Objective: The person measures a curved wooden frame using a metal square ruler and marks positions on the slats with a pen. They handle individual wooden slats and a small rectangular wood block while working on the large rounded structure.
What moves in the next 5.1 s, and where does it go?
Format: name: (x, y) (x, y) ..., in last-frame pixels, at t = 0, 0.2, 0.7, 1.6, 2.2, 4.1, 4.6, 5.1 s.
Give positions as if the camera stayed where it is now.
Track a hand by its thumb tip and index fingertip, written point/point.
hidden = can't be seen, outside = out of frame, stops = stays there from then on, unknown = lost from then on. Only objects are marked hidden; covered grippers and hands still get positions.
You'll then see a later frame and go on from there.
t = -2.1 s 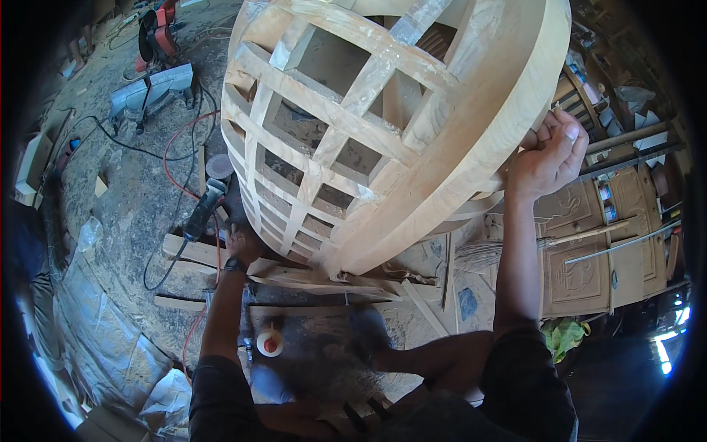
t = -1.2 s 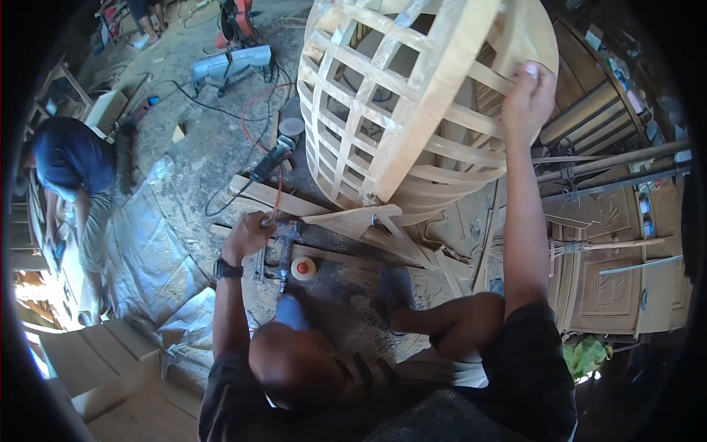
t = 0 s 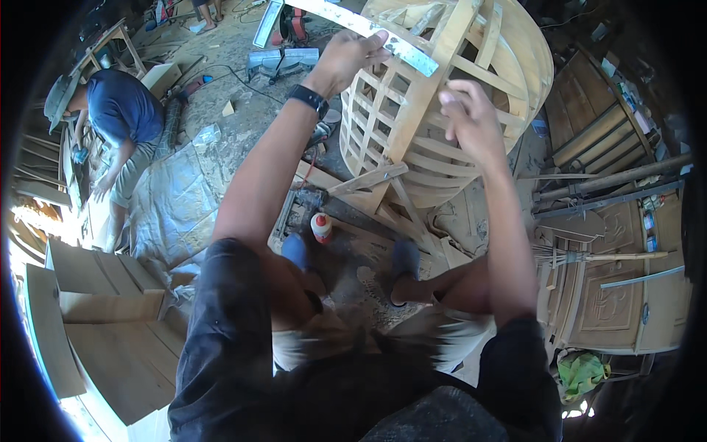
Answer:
metal square ruler: (342, 18) (348, 21) (380, 28) (386, 30) (386, 30) hidden (498, 76) (518, 116)
black pen: hidden hidden hidden hidden hidden hidden (610, 127) (581, 154)
left hand: (388, 41)/(390, 49) (381, 31)/(384, 35) (406, 37)/(406, 51) stops
right hand: (444, 100)/(449, 100) (484, 131)/(490, 119) (460, 131)/(468, 113) (443, 138)/(449, 116) (436, 143)/(442, 119) unknown

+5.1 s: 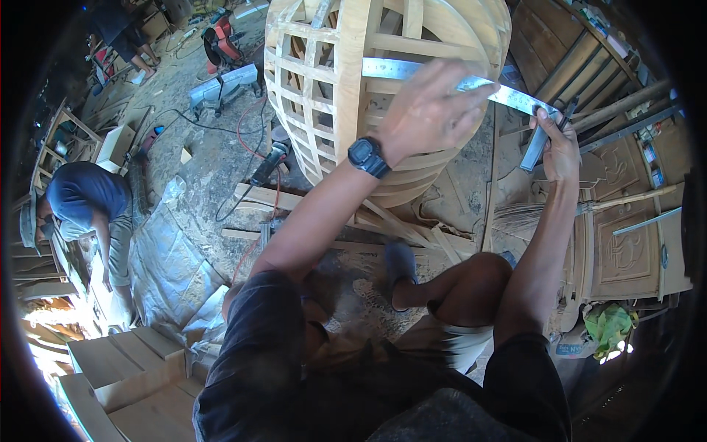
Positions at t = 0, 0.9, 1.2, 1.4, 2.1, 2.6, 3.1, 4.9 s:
metal square ruler: (477, 85) (468, 64) (462, 61) (452, 57) stops
black pen: (568, 113) (553, 79) (532, 40) (465, 38) (475, 64) (471, 59) (467, 51) hidden
left hand: (471, 107)/(488, 85) (411, 52)/(422, 60) (411, 53)/(420, 60) (410, 52)/(421, 59) (411, 53)/(421, 60) (409, 53)/(420, 61) (409, 53)/(421, 58) (410, 52)/(421, 55)
right hand: (542, 108)/(536, 111) (539, 79)/(535, 81) (520, 64)/(519, 52) (474, 76)/(476, 45) (466, 54)/(460, 51) (459, 50)/(455, 51) (512, 52)/(456, 39) unknown

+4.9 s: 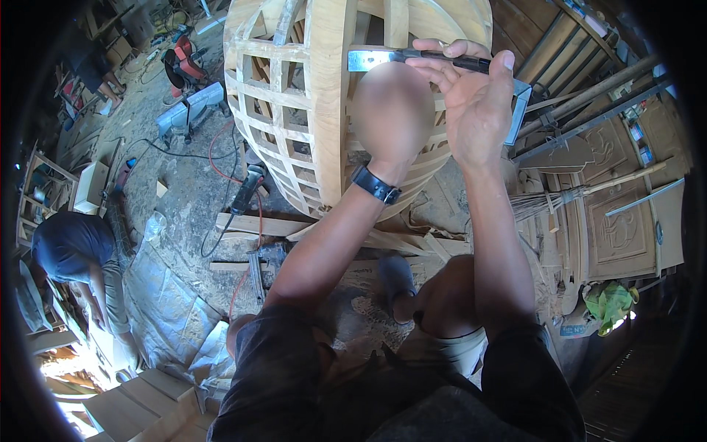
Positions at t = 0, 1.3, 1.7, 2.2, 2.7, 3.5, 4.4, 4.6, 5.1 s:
metal square ruler: (442, 63) (208, 339) (181, 346) (192, 354) (194, 336) (199, 335) (184, 364) (191, 384) (182, 391)
black pen: hidden (457, 76) (454, 66) (456, 64) (456, 34) (416, 42) (431, 41) (433, 38) (436, 38)
left hand: (393, 64)/(405, 65) (189, 333)/(202, 320) (153, 341)/(170, 331) (165, 349)/(181, 340) (169, 330)/(185, 325) (172, 326)/(189, 323) (174, 371)/(197, 368) (177, 383)/(195, 380) (174, 389)/(195, 389)

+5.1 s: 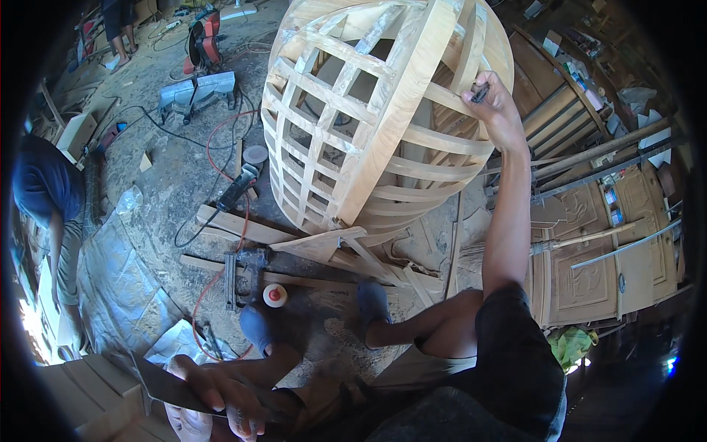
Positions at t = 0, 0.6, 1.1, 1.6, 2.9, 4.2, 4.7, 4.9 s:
metal square ruler: (197, 402) (202, 387) (202, 388) (202, 386) (204, 390) (321, 361) (338, 338) (341, 341)
black pen: (481, 94) (479, 91) (478, 91) (478, 88) (477, 84) (471, 79) (454, 72) (450, 81)
left hand: (189, 399)/(212, 399) (193, 386)/(219, 388) (186, 384)/(208, 381) (183, 381)/(204, 378) (187, 384)/(207, 381) (336, 343)/(337, 346) (319, 301)/(320, 310) (317, 302)/(316, 307)
right hand: (462, 95)/(476, 89) (459, 94)/(474, 87) (456, 94)/(471, 85) (457, 96)/(472, 82) (452, 95)/(469, 80) (442, 94)/(460, 81) (426, 84)/(454, 71) (415, 86)/(442, 74)

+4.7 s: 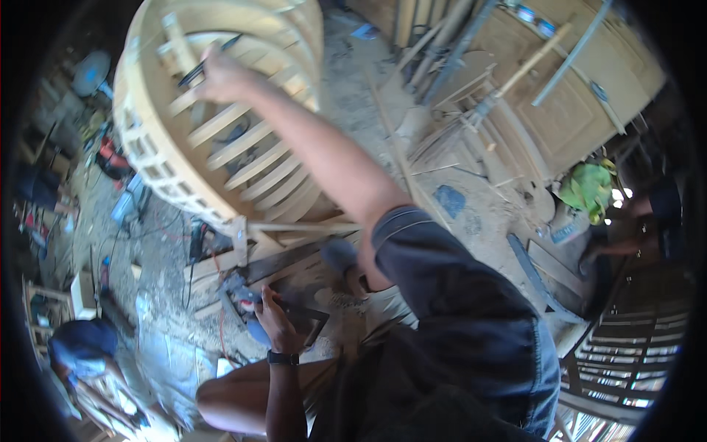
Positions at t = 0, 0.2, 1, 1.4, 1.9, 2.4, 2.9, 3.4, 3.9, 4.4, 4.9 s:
metal square ruler: (296, 309) (330, 308) (324, 311) stops
black pen: (208, 62) (219, 65) (210, 68) (227, 60) (216, 57) (224, 56) stops
left hand: (265, 287)/(273, 293) (291, 286)/(293, 291) (315, 285)/(311, 290) (289, 259)/(294, 262) (141, 112)/(139, 101) (172, 116)/(145, 101) stops
right hand: (193, 93)/(211, 58) (195, 99)/(208, 69) (211, 94)/(219, 61) (217, 84)/(228, 53) (208, 70)/(221, 55) stops

